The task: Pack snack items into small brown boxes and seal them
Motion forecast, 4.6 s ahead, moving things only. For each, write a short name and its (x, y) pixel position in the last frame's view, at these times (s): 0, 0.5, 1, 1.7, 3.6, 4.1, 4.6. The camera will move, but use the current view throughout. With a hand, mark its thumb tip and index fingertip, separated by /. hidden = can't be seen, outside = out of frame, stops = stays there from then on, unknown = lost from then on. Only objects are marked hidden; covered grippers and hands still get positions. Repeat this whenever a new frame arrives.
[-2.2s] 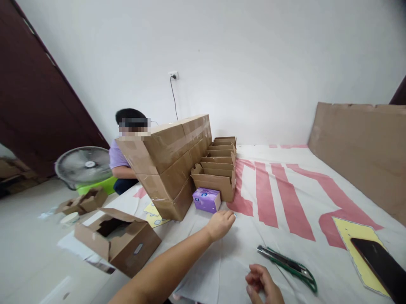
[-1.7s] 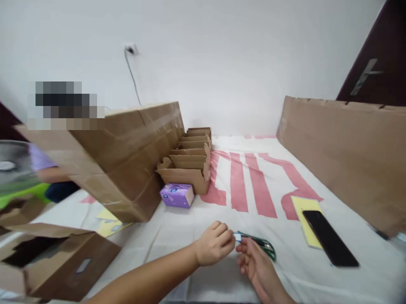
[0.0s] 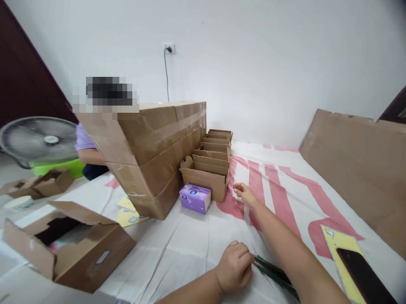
small brown cardboard box: (76, 247) (76, 247) (76, 247) (76, 247) (76, 247) (81, 251) (94, 253)
small blue-edged white sticker: hidden (222, 185) (222, 185) (231, 207) hidden hidden hidden
left hand: (247, 266)/(253, 265) (243, 263)/(250, 258) (243, 264)/(250, 259) (233, 226)/(230, 224) (190, 286)/(200, 276) (56, 209)/(66, 211) (83, 218)/(88, 209)
right hand: (233, 187)/(233, 186) (223, 184)/(223, 186) (222, 182)/(221, 182) (234, 204)/(238, 207) unknown

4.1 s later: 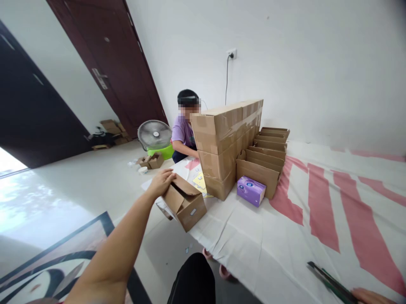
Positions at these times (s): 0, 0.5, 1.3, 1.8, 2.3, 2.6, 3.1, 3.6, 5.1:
green utility knife: (335, 285) (341, 290) (349, 298) (331, 242) (278, 229) (301, 246) (372, 286) outside outside
small brown cardboard box: (184, 203) (187, 207) (278, 261) (284, 264) (280, 268) (280, 264) (280, 259) stops
left hand: (174, 174)/(176, 177) (184, 183)/(183, 178) (260, 232)/(260, 222) (247, 231)/(256, 211) (246, 229)/(255, 212) stops

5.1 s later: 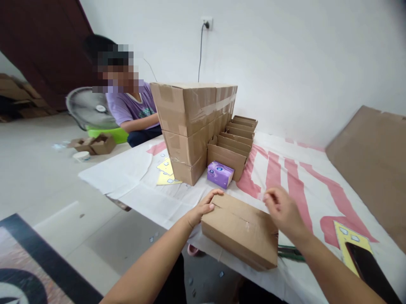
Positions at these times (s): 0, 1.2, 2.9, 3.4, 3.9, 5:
green utility knife: (292, 253) (296, 254) hidden hidden (309, 263) hidden
small brown cardboard box: (241, 230) (241, 230) hidden (240, 228) (243, 226) (243, 215)
pink and white soft pack: hidden (243, 225) (252, 242) (248, 238) (265, 201) (260, 152)
left hand: (213, 207)/(221, 193) (213, 233)/(212, 224) unknown
right hand: (266, 198)/(264, 201) (309, 263)/(295, 254) (216, 230)/(215, 228) (254, 237)/(240, 225) (280, 205)/(278, 183) (265, 154)/(261, 149)

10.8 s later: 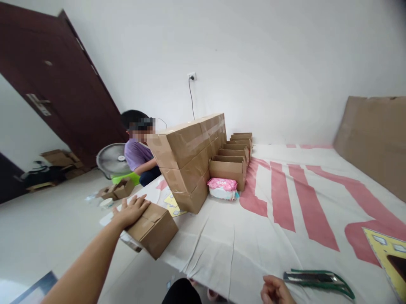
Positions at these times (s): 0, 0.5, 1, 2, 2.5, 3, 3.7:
green utility knife: (318, 279) (318, 279) (305, 276) (246, 235) (326, 263) (301, 272) hidden
small brown cardboard box: (151, 228) (202, 250) (240, 259) (230, 262) (239, 258) (240, 256) (238, 262)
left hand: (148, 200)/(145, 197) (190, 227)/(190, 214) (223, 232)/(227, 225) (211, 237)/(220, 227) stops

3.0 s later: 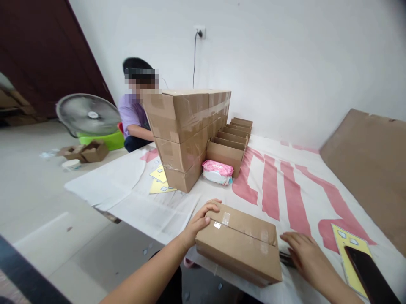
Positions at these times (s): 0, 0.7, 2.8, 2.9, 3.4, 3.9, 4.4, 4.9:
green utility knife: (289, 258) hidden (322, 270) stops
small brown cardboard box: (240, 242) (236, 247) (240, 242) (240, 241) (246, 252) (242, 244) (245, 256) (243, 252)
pale patterned snack packet: hidden hidden hidden hidden (243, 254) (243, 254) (243, 254) (241, 244)
left hand: (210, 220)/(218, 212) (209, 220)/(217, 211) (205, 219)/(212, 196) (204, 224)/(209, 199) (203, 268)/(223, 272) (201, 254)/(208, 246) (200, 259)/(212, 261) (197, 254)/(211, 259)
right hand: (293, 246)/(279, 238) (230, 229)/(220, 224) unknown

